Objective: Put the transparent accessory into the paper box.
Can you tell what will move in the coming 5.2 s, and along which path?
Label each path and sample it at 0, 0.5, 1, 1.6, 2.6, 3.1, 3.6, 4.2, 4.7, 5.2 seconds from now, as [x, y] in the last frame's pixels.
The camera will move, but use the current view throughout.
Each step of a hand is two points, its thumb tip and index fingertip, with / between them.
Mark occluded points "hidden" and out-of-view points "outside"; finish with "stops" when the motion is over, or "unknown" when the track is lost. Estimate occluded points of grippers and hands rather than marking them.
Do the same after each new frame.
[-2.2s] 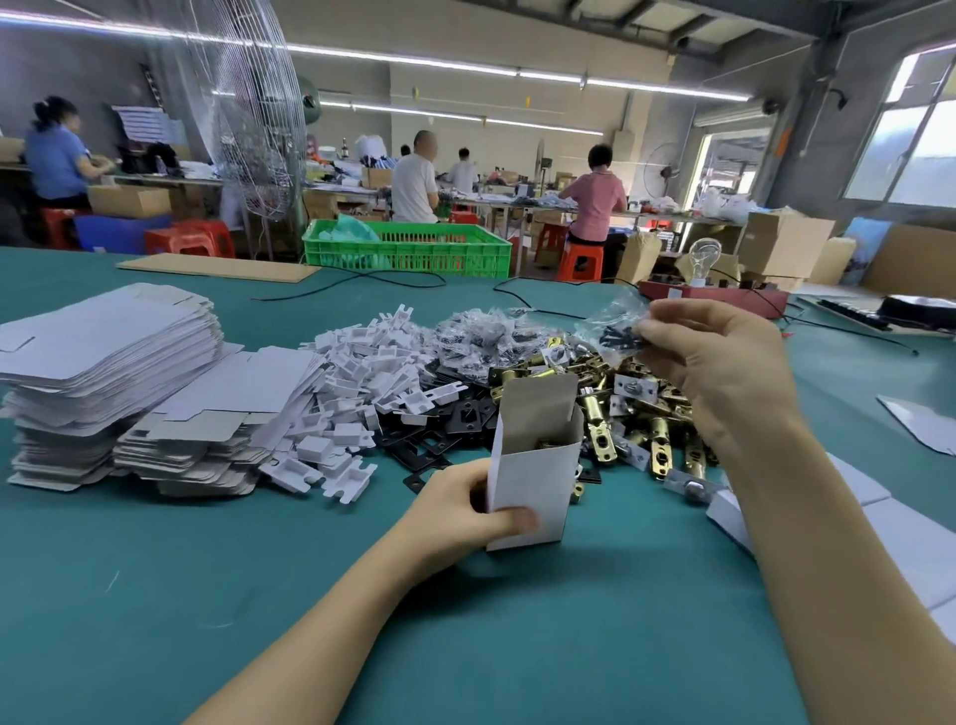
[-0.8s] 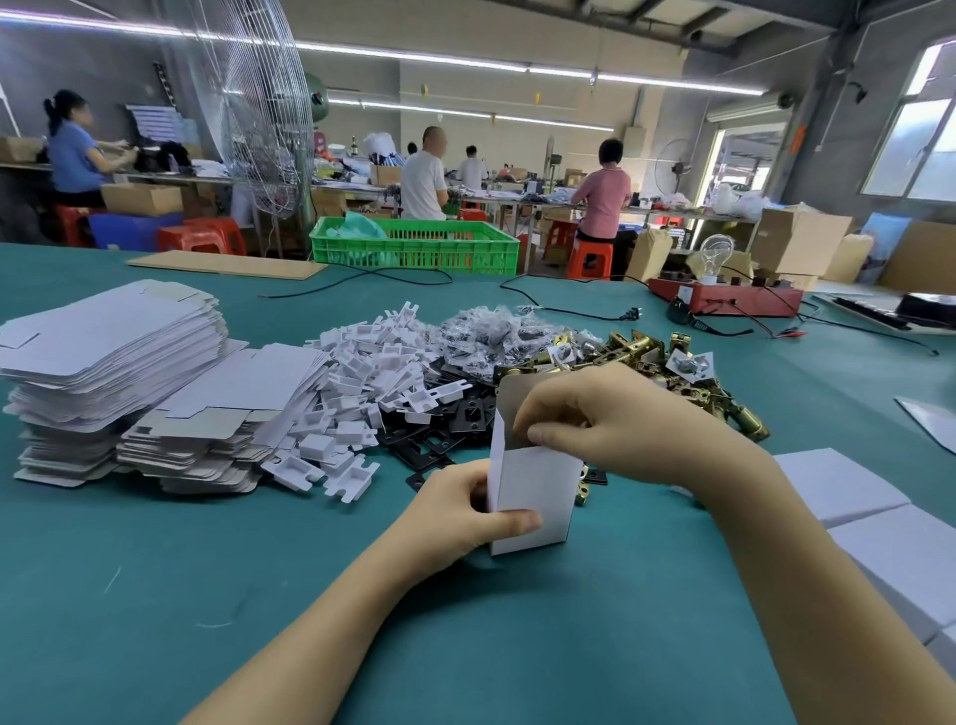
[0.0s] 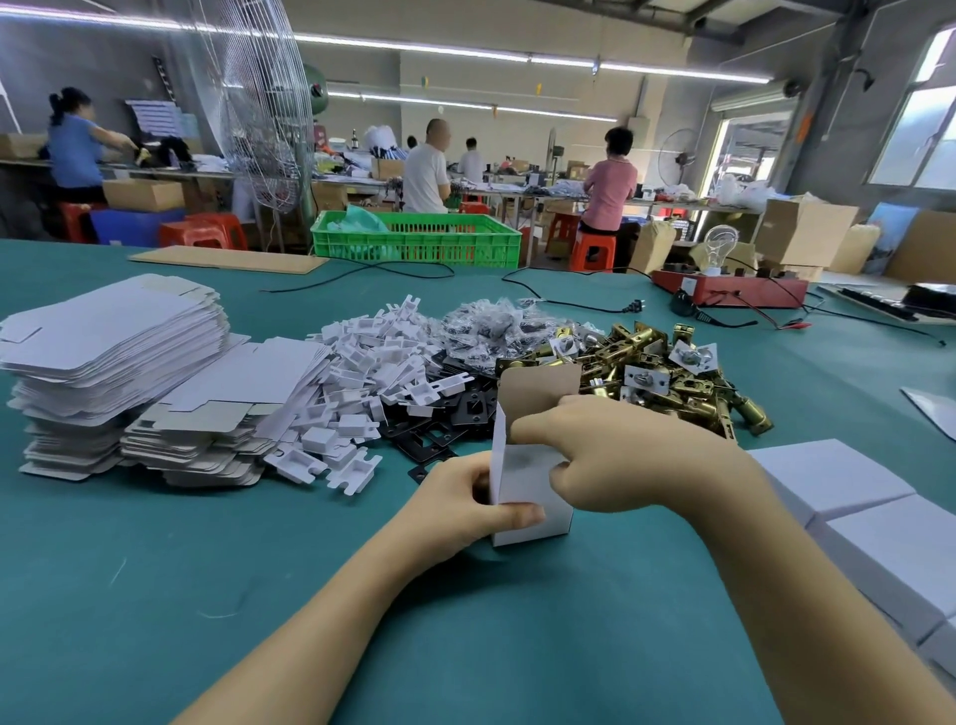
left hand: [545, 510]/[548, 476] [538, 507]/[541, 472] [526, 471]/[506, 393] [496, 452]/[513, 413] [502, 443]/[515, 412] [501, 449]/[520, 412] [500, 448]/[521, 414] [502, 431]/[493, 420] [509, 420]/[528, 411] [514, 426]/[535, 423]
right hand: [563, 465]/[549, 469] [587, 338]/[582, 346] [530, 466]/[542, 459] [534, 471]/[539, 467] [556, 433]/[564, 424] [556, 432]/[578, 397] [553, 429]/[561, 408] [562, 408]/[558, 412] [557, 419]/[546, 415] [555, 424]/[548, 414]

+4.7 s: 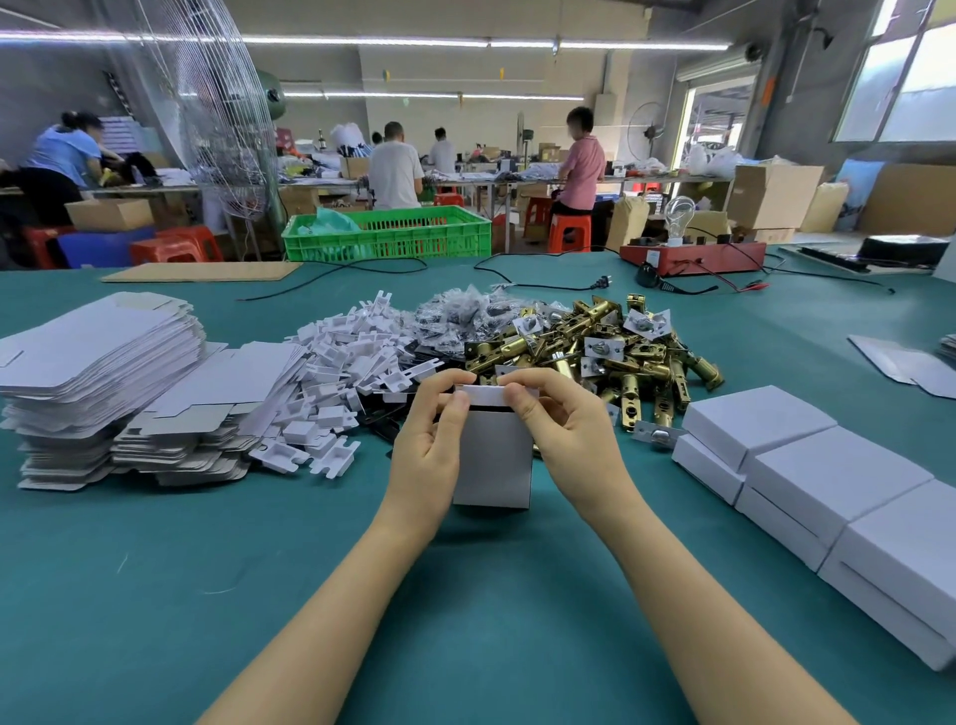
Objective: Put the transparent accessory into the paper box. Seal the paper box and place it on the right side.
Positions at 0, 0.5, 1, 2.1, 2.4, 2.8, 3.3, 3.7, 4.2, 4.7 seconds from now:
white paper box: [493, 450] [493, 452] [494, 453] [495, 454] [494, 453] [494, 442] [484, 467] [696, 349] [765, 396] [747, 402]
left hand: [463, 392]/[480, 382] [468, 397]/[485, 392] [467, 397]/[482, 399] [469, 406]/[484, 404] [473, 417]/[485, 407] [493, 445]/[482, 417] [448, 414]/[462, 438] [456, 415]/[469, 445] [463, 421]/[473, 450] [467, 425]/[475, 451]
right hand: [507, 388]/[496, 384] [506, 393]/[497, 383] [507, 396]/[497, 387] [501, 407]/[497, 390] [502, 412]/[497, 394] [497, 417]/[517, 386] [502, 430]/[502, 434] [730, 329]/[755, 336] [775, 372]/[837, 386] [716, 416]/[751, 363]

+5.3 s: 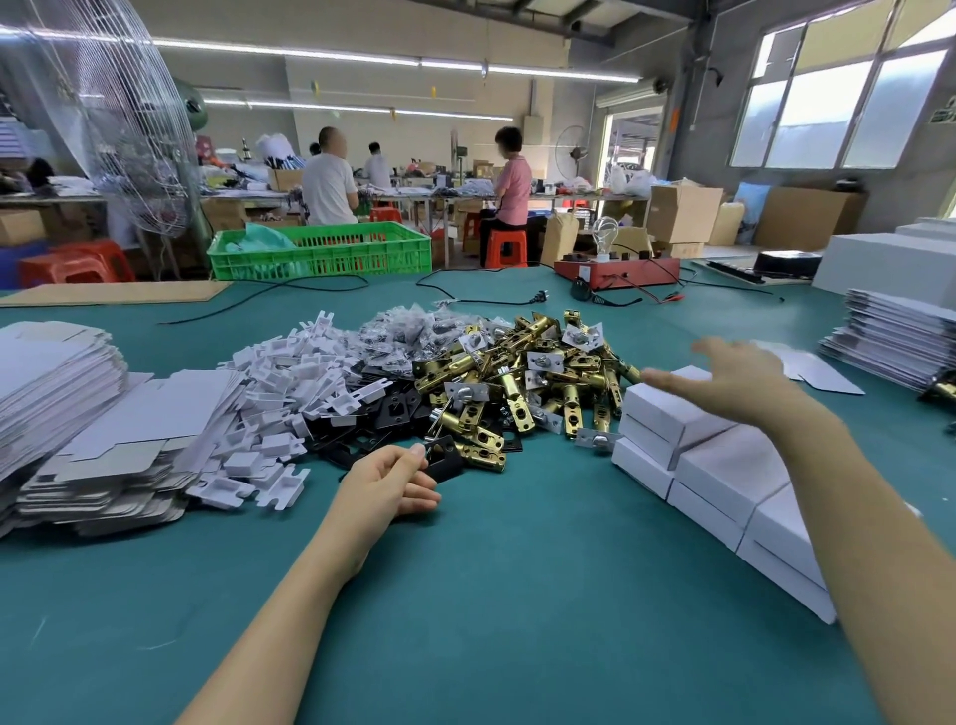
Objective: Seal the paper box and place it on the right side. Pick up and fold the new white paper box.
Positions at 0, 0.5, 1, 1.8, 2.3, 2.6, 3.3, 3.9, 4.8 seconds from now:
white paper box: [152, 419] [152, 419] [152, 419] [149, 423] [326, 370] [437, 437] [470, 421] [450, 415] [448, 408]
left hand: [420, 444]/[429, 469] [412, 451]/[424, 469] [268, 405]/[279, 397] [172, 432]/[168, 440] [281, 417]/[307, 405] [458, 461]/[451, 444] [425, 472]/[426, 451] [408, 448]/[388, 420] [427, 431]/[425, 429]
right hand: [640, 370]/[689, 353] [481, 434]/[483, 437] [495, 432]/[489, 445] [496, 429]/[490, 442] [487, 410]/[486, 428] [462, 409]/[447, 427] [490, 408]/[467, 398] [460, 412]/[434, 411] [425, 431]/[439, 408]

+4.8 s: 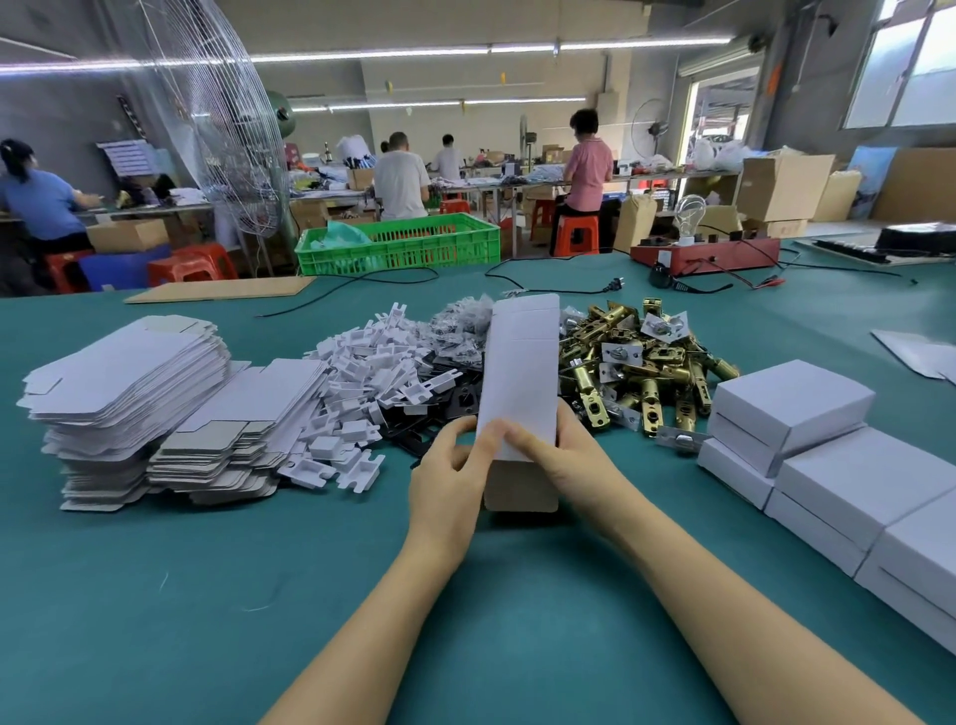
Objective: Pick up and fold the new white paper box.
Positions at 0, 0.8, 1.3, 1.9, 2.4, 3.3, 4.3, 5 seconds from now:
white paper box: [520, 401] [453, 399] [515, 393] [521, 414] [526, 391] [553, 402] [533, 428] [555, 436]
left hand: [498, 424]/[496, 421] [507, 417]/[450, 394] [546, 444]/[502, 397] [485, 396]/[501, 405] [502, 404]/[495, 385] [538, 439]/[518, 415] [527, 418]/[495, 359] [538, 425]/[527, 351]
right hand: [497, 424]/[510, 400] [523, 443]/[517, 406] [512, 402]/[517, 394] [533, 404]/[532, 390] [545, 401]/[556, 386] [550, 428]/[557, 393] [560, 401]/[559, 382] [571, 398]/[588, 353]

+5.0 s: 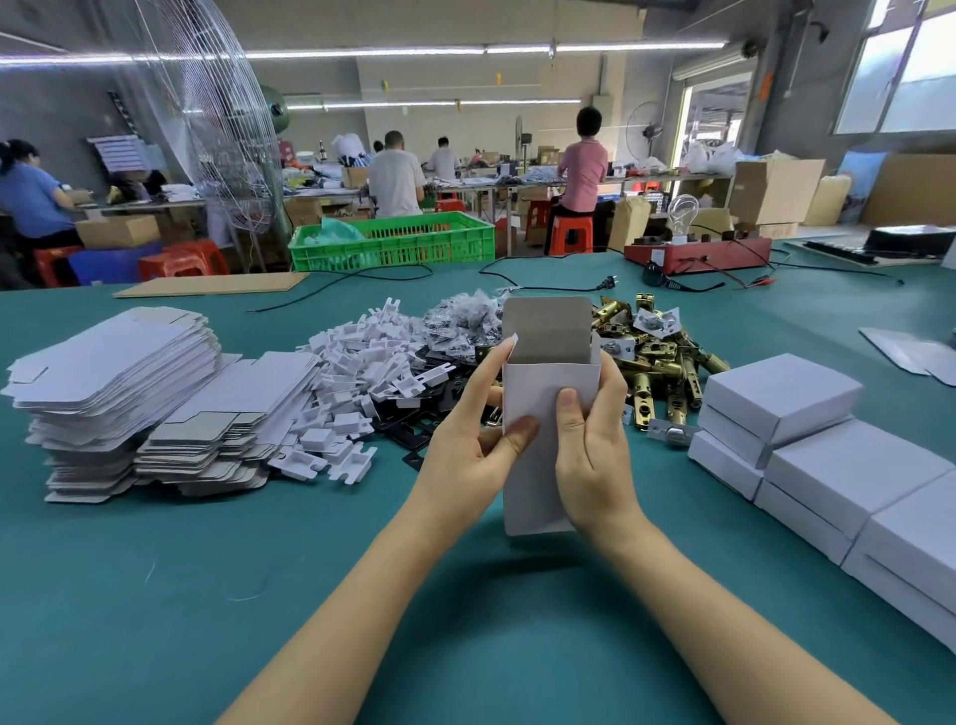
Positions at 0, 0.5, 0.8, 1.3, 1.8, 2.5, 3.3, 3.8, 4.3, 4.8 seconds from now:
white paper box: [547, 422] [540, 427] [538, 429] [532, 430] [538, 432] [535, 433] [539, 437] [534, 439] stops
left hand: [531, 414]/[520, 339] [514, 404]/[519, 363] [507, 403]/[513, 368] [502, 401]/[508, 357] [509, 403]/[516, 363] [506, 401]/[511, 364] [516, 401]/[517, 349] [516, 399]/[520, 363] [500, 358]/[523, 349] [509, 360]/[517, 368]
right hand: [563, 387]/[581, 342] [563, 382]/[571, 350] [561, 382]/[566, 348] [552, 384]/[550, 341] [566, 368]/[556, 366] [563, 366]/[580, 317] [566, 350]/[556, 360] [566, 357]/[561, 352] [549, 364]/[544, 357] [550, 372]/[538, 371]

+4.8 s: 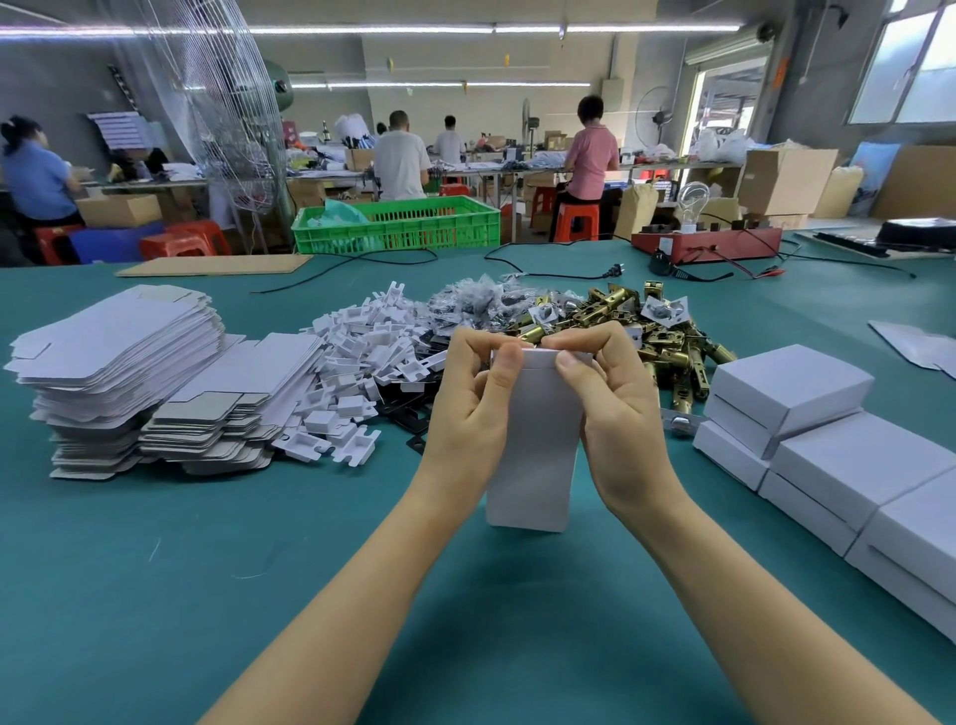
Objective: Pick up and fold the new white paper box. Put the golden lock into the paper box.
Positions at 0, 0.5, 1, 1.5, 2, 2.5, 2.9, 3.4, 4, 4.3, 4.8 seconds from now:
white paper box: [538, 423] [537, 424] [540, 421] [540, 419] [527, 420] [524, 369] [508, 424] stops
left hand: [519, 343]/[526, 351] [507, 359]/[520, 356] [527, 361]/[530, 351] [506, 356]/[532, 352] [487, 343]/[506, 336] [511, 405]/[507, 353] [504, 421]/[506, 403] [517, 429]/[494, 412] stops
right hand: [559, 356]/[547, 356] [564, 354]/[541, 353] [564, 363]/[545, 353] [573, 357]/[545, 361] [560, 335]/[571, 409] [550, 411]/[564, 359] [539, 447]/[517, 417] [603, 398]/[599, 393] [585, 391]/[611, 386] [597, 374]/[617, 376] [616, 364]/[635, 364]

